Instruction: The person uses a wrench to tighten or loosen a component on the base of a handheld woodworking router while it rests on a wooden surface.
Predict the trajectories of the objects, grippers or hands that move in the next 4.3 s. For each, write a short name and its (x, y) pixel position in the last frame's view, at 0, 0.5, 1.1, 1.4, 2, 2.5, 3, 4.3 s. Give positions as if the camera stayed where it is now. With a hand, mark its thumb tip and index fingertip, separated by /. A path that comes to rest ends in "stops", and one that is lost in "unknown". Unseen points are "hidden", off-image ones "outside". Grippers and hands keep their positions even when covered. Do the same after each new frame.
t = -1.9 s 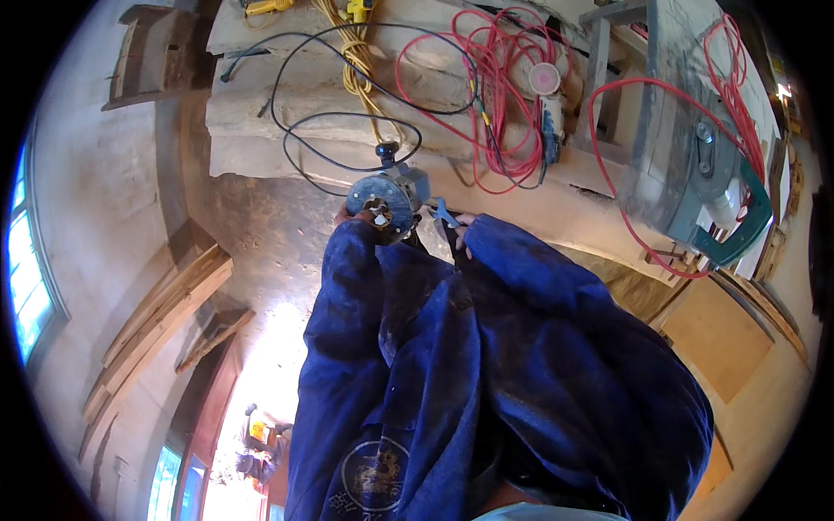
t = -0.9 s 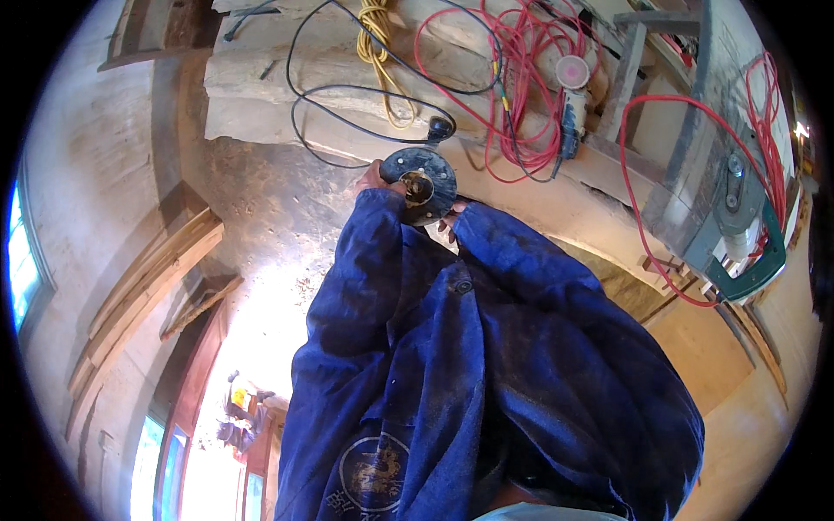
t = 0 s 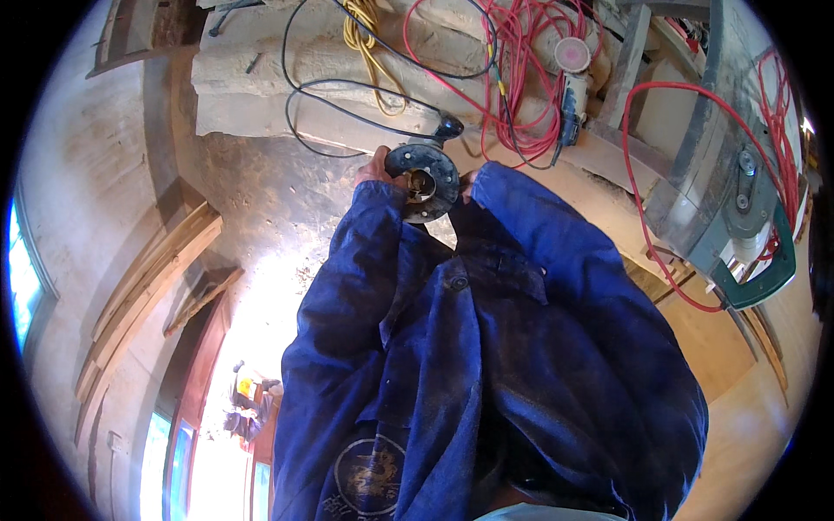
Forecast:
blue-grey handheld router: (421, 178) (422, 177) (409, 169) (406, 166) (409, 171) (427, 180) (422, 176) (423, 184)
flat dark metal wrench: (464, 185) (467, 183) (464, 203) (446, 203) (439, 208) (469, 179) (470, 186) (455, 214)
left hand: (406, 176)/(390, 159) (407, 171)/(391, 157) (391, 162)/(372, 141) (393, 166)/(375, 152) (394, 170)/(378, 161) (407, 176)/(395, 158) (409, 172)/(391, 156) (411, 170)/(397, 158)
right hand: (462, 195)/(460, 194) (463, 187)/(466, 193) (468, 214)/(466, 217) (452, 215)/(451, 211) (432, 215)/(430, 211) (470, 190)/(471, 182) (464, 198)/(468, 191) (438, 205)/(437, 218)

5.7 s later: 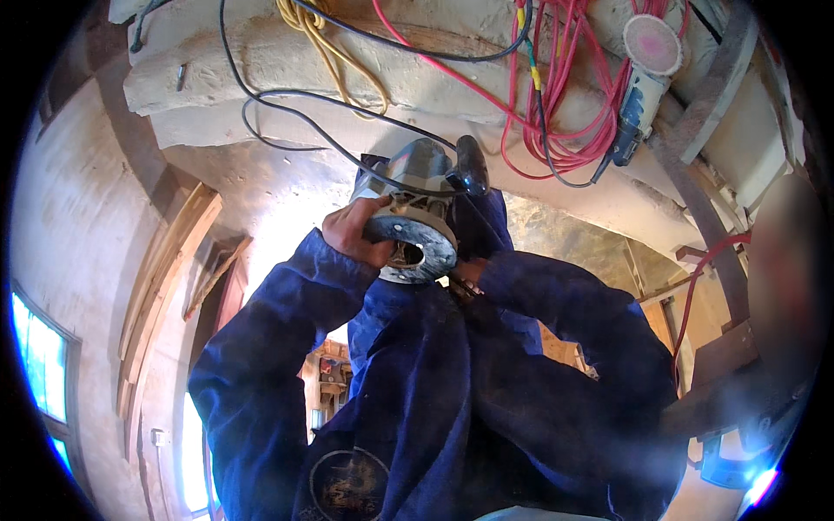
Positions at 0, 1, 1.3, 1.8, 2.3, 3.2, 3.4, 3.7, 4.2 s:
blue-grey handheld router: (414, 211) (425, 213) (422, 206) (416, 225) (436, 177) (434, 165) (431, 165) (433, 162) (439, 168)
flat dark metal wrench: (459, 280) hidden hidden (481, 264) (489, 222) (487, 176) (487, 170) (488, 169) (464, 226)
left hand: (391, 234)/(388, 206) (411, 254)/(396, 234) (400, 242)/(389, 215) (388, 216)/(376, 196) (414, 156)/(410, 139) (416, 140)/(408, 123) (417, 144)/(411, 125) (412, 141)/(404, 124) (414, 149)/(401, 127)
right hand: (447, 276)/(452, 280) (477, 288)/(483, 292) (476, 281)/(484, 288) (481, 278)/(494, 268) (492, 232)/(508, 225) (482, 163)/(498, 158) (488, 156)/(503, 152) (487, 151)/(501, 146) (450, 243)/(457, 237)

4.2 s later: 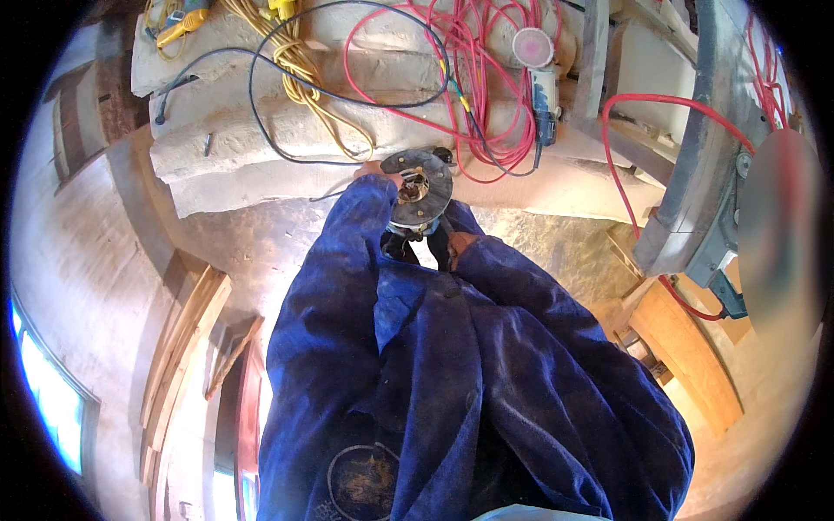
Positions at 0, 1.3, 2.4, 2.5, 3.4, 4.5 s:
flat dark metal wrench: (447, 231) (432, 245) (440, 251) (441, 251) (435, 242) (465, 191)
right hand: (440, 247)/(444, 241) (429, 254)/(431, 254) (448, 247)/(450, 254) (447, 246)/(448, 256) (439, 245)/(440, 252) (465, 198)/(470, 193)

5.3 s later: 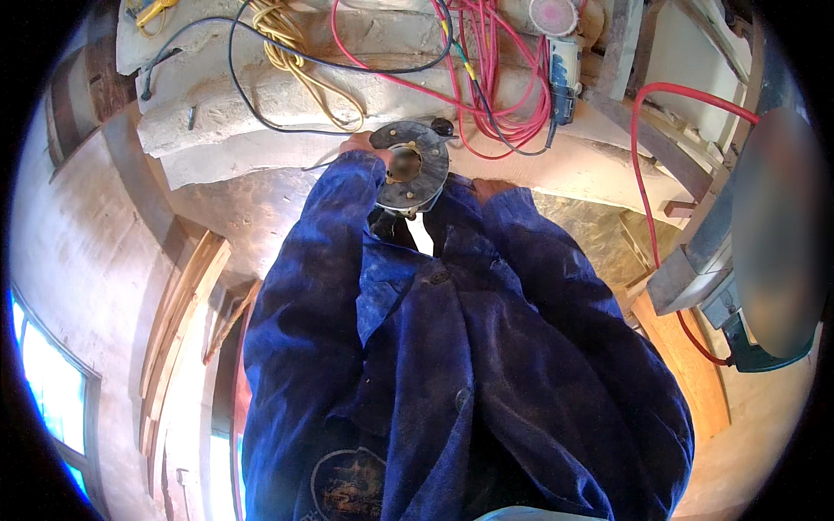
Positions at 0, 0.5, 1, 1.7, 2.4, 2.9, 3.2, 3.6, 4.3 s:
flat dark metal wrench: (461, 185) (457, 203) (457, 200) (460, 190) (453, 140) (467, 172) (465, 204) (458, 212) (459, 202)
right hand: (471, 193)/(473, 183) (470, 204)/(461, 220) (470, 196)/(461, 210) (464, 185)/(459, 186) (456, 127)/(453, 137) (483, 164)/(474, 172) (485, 211)/(480, 214) (475, 228)/(466, 215) (476, 208)/(466, 200)

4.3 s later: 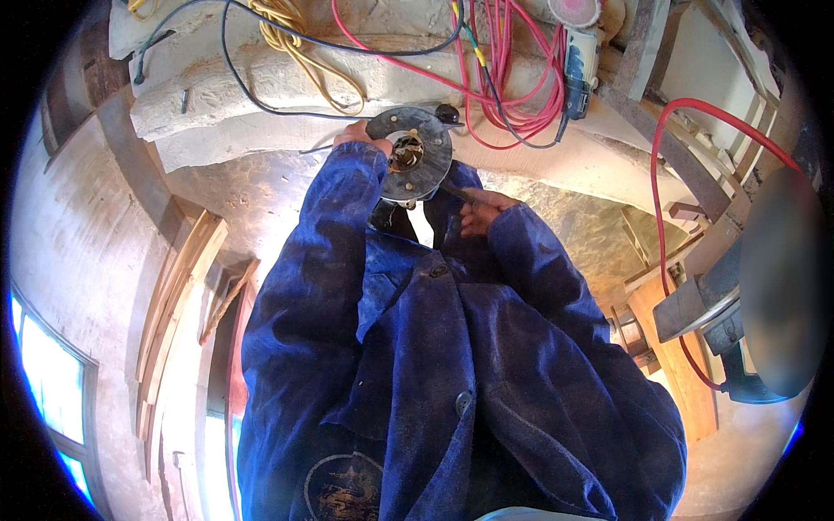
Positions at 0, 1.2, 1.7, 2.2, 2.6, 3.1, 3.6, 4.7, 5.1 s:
flat dark metal wrench: (460, 194) (472, 149) (470, 160) (466, 201) (444, 213) (446, 207) (453, 126) (444, 214) (434, 217)
right hand: (478, 201)/(467, 192) (490, 142)/(482, 148) (486, 169)/(479, 158) (481, 219)/(471, 220) (449, 231)/(442, 232) (452, 221)/(442, 220) (466, 109)/(459, 121) (453, 236)/(449, 243) (442, 233)/(437, 239)

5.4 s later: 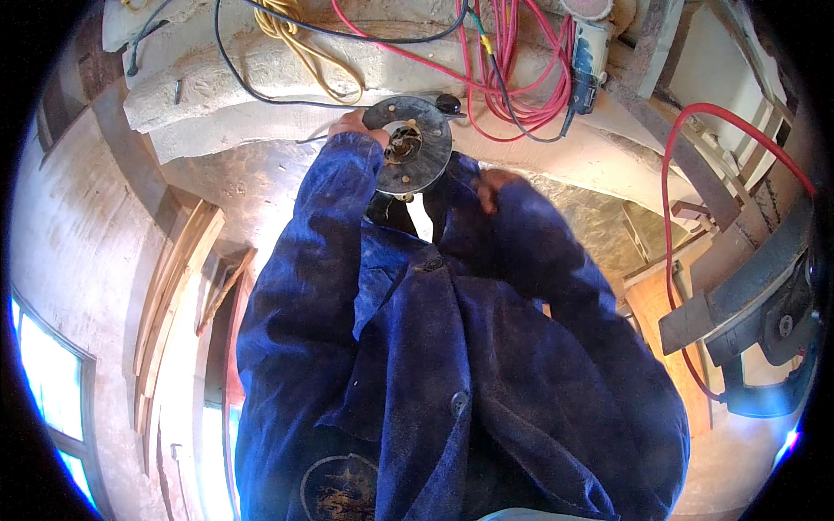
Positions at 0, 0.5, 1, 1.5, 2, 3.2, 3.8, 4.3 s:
flat dark metal wrench: (467, 180) (465, 121) (458, 201) (449, 206) (444, 207) (474, 148) (449, 210) (437, 213)
right hand: (482, 170)/(478, 190) (484, 104)/(478, 111) (481, 214)/(475, 226) (464, 226)/(453, 233) (456, 228)/(445, 234) (497, 143)/(493, 156) (465, 235)/(464, 246) (447, 236)/(446, 245)

